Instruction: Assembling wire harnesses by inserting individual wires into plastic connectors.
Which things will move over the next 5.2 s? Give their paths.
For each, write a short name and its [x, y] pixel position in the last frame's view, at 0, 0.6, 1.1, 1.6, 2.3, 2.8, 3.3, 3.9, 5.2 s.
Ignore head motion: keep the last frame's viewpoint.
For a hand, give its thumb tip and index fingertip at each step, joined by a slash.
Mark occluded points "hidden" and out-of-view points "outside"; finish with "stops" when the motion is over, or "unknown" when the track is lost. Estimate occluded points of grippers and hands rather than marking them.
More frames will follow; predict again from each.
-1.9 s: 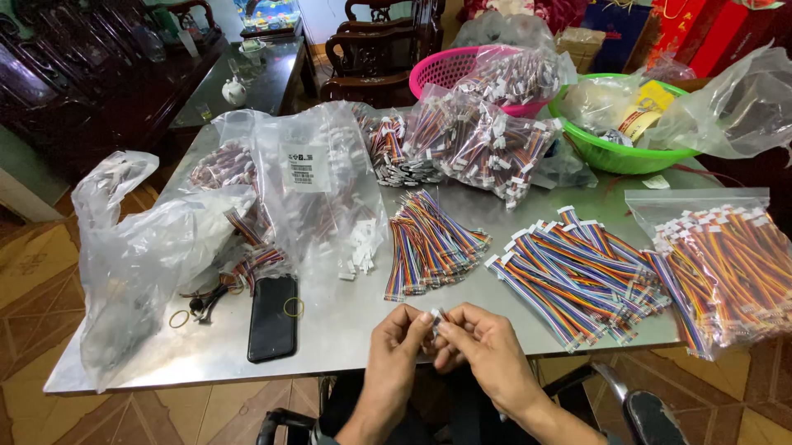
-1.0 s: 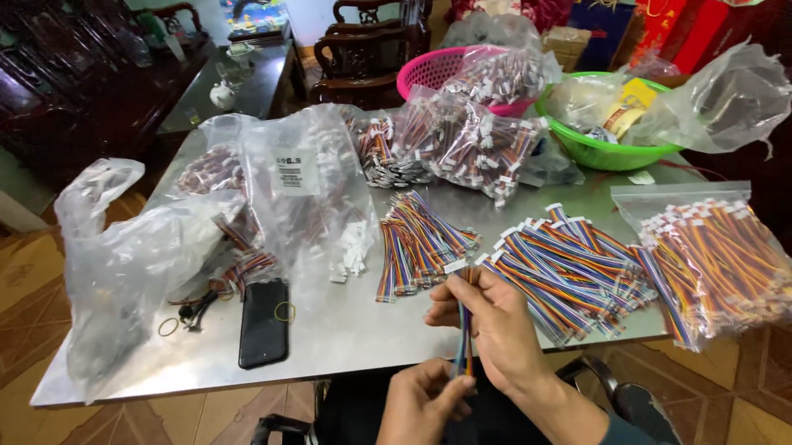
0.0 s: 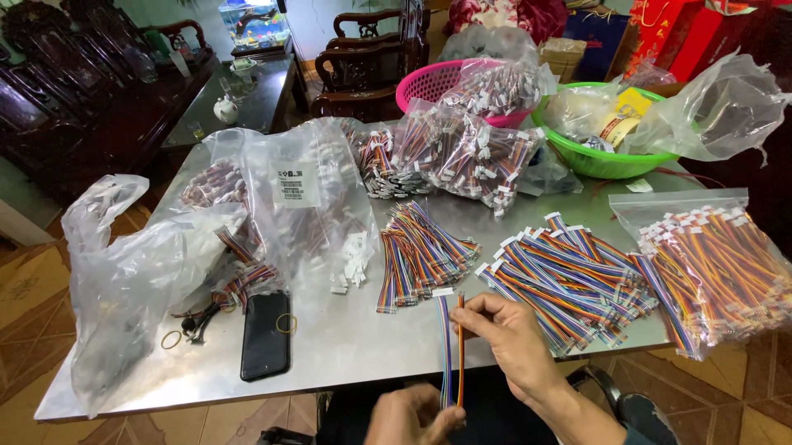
rainbow ribbon cable with white connector: [450, 350] [473, 395] [482, 396] [479, 394] [484, 395] [485, 395] [460, 364] [483, 385] [451, 357]
left hand: [463, 409]/[438, 423] [435, 330]/[435, 336] [421, 333]/[426, 325] [424, 333]/[431, 328] [429, 335]/[434, 330] [438, 344]/[439, 331] [436, 342]/[437, 331] [423, 338]/[425, 332] [428, 334]/[427, 329]
right hand: [453, 313]/[457, 324] [435, 345]/[438, 353] [445, 338]/[448, 349] [442, 343]/[445, 356] [449, 342]/[452, 353] [451, 341]/[456, 357] [443, 341]/[445, 353] [433, 348]/[435, 362] [434, 353]/[429, 350]

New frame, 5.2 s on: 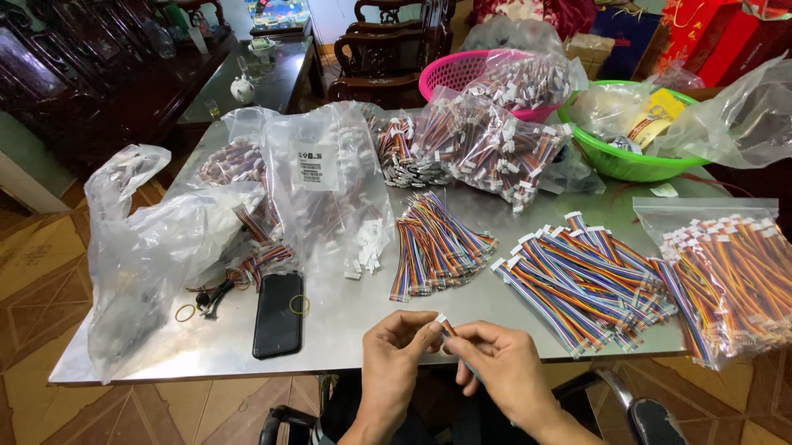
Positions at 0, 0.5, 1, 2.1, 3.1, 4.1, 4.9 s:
rainbow ribbon cable with white connector: [464, 349] [516, 348] [515, 349] hidden hidden hidden hidden
rainbow ribbon cable: hidden hidden hidden [408, 314] [436, 293] [464, 322] [468, 373]
left hand: [442, 324]/[441, 318] [465, 264]/[443, 253] [426, 241]/[422, 247] [401, 318]/[391, 312] [435, 343]/[434, 360] [447, 371]/[444, 382] [447, 333]/[445, 325]
right hand: [447, 343]/[441, 340] [500, 318]/[504, 332] [499, 321]/[504, 334] [423, 289]/[421, 288] [436, 337]/[438, 348] [441, 336]/[454, 342] [443, 334]/[473, 347]

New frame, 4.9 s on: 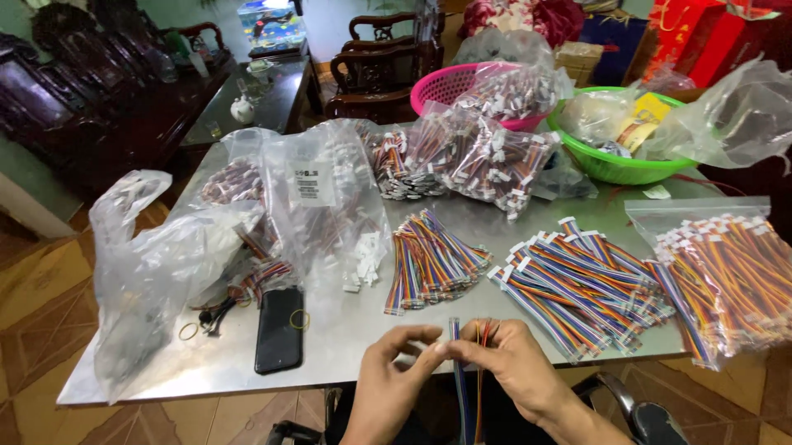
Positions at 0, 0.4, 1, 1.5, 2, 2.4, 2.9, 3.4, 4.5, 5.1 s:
rainbow ribbon cable: [468, 383] [474, 391] [482, 371] [491, 366] [469, 353] [469, 342] [471, 345] stops
small white plastic connector: hidden hidden hidden hidden [422, 331] [429, 328] [432, 332] stops
left hand: [446, 344]/[444, 337] [453, 341]/[448, 346] [439, 326]/[433, 323] [348, 294]/[345, 295] [427, 335]/[423, 332] [425, 326]/[434, 315] [428, 329]/[436, 320] [431, 331]/[440, 325] [436, 347]/[440, 334] [436, 340]/[439, 329]
right hand: [442, 345]/[472, 358] [443, 357]/[461, 368] [453, 333]/[449, 339] [459, 331]/[458, 339] [442, 336]/[448, 354] [448, 338]/[441, 340] [448, 341]/[454, 352] [450, 342]/[464, 359] [449, 349]/[449, 357] [445, 352]/[456, 361]

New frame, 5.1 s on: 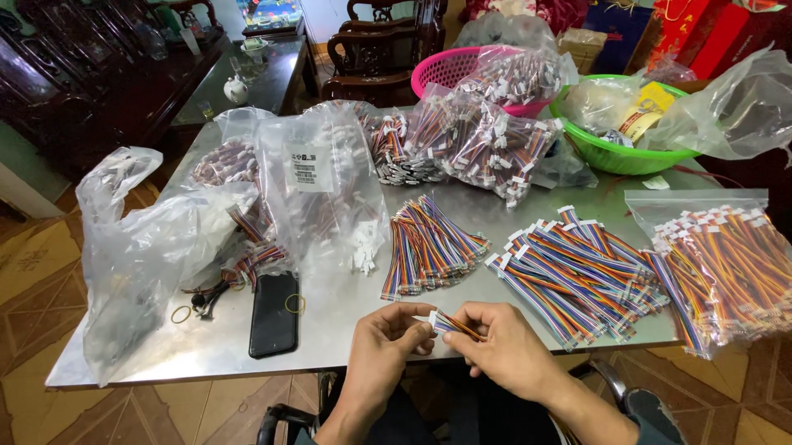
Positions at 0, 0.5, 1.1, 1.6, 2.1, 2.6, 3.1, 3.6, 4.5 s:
rainbow ribbon cable: [470, 335] [467, 336] [448, 335] [436, 345] [439, 339] [459, 319] [435, 305] [443, 324] [458, 391]
small white plastic connector: [433, 320] [434, 321] [436, 319] [436, 322] [437, 319] [451, 266] [417, 244] [434, 264] [424, 344]
left hand: [433, 325]/[436, 314] [432, 325]/[437, 316] [429, 320]/[434, 336] [428, 320]/[429, 339] [429, 315]/[426, 338] [471, 373]/[464, 383] [448, 355]/[427, 369] [456, 384]/[433, 387] [441, 329]/[436, 332]
right hand: [442, 337]/[453, 346] [444, 332]/[448, 345] [437, 333]/[438, 346] [436, 334]/[442, 343] [435, 336]/[432, 342] [453, 291]/[439, 297] [439, 340]/[443, 352] [446, 321]/[446, 322] [433, 342]/[446, 354]

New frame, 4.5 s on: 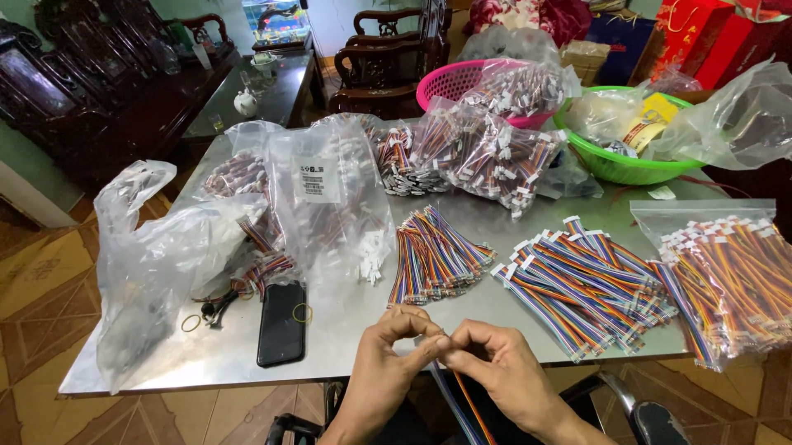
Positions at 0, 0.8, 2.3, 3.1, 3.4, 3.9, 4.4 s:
rainbow ribbon cable: [465, 402] [493, 392] [487, 394] [461, 358] [549, 301] hidden hidden
small white plastic connector: [431, 355] [433, 337] [439, 331] [441, 337] [521, 262] hidden hidden
left hand: [448, 340]/[443, 342] [437, 341]/[443, 333] [440, 336]/[441, 326] [442, 341]/[442, 333] [423, 298]/[398, 295] [406, 293]/[416, 278] [409, 299]/[400, 287]
right hand: [440, 352]/[453, 365] [454, 338]/[453, 343] [453, 343]/[452, 352] [449, 341]/[453, 353] [530, 269]/[534, 271] [434, 328]/[420, 293] [443, 320]/[433, 296]

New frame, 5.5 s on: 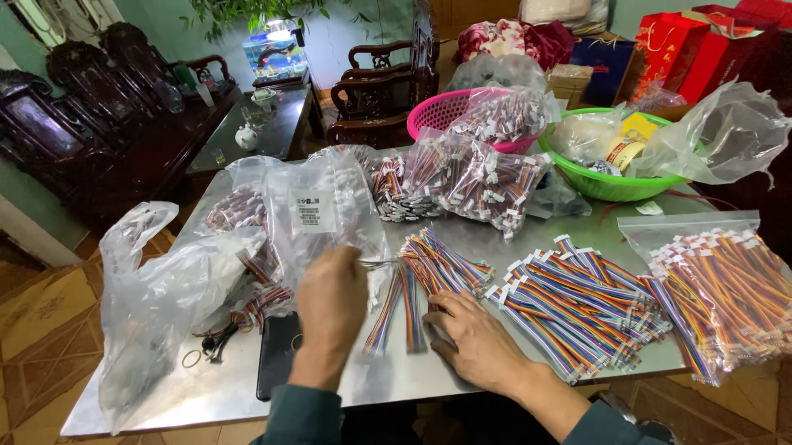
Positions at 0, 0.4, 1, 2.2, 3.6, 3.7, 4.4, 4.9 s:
rainbow ribbon cable: [375, 263] [356, 254] [418, 303] [458, 335] [463, 412] [461, 412] [471, 391] [487, 390]
left hand: [351, 260]/[362, 257] [373, 304]/[355, 274] [423, 356]/[415, 330] [446, 388]/[431, 334] [439, 360]/[438, 366] [437, 357]/[438, 367] [429, 342]/[429, 349] [378, 306]/[361, 312]
right hand: [431, 341]/[425, 320] [420, 349]/[405, 324] [417, 355]/[419, 356] [437, 363]/[442, 365] [436, 369]/[456, 386] [437, 369]/[455, 384] [434, 354]/[439, 367] [447, 352]/[456, 366]

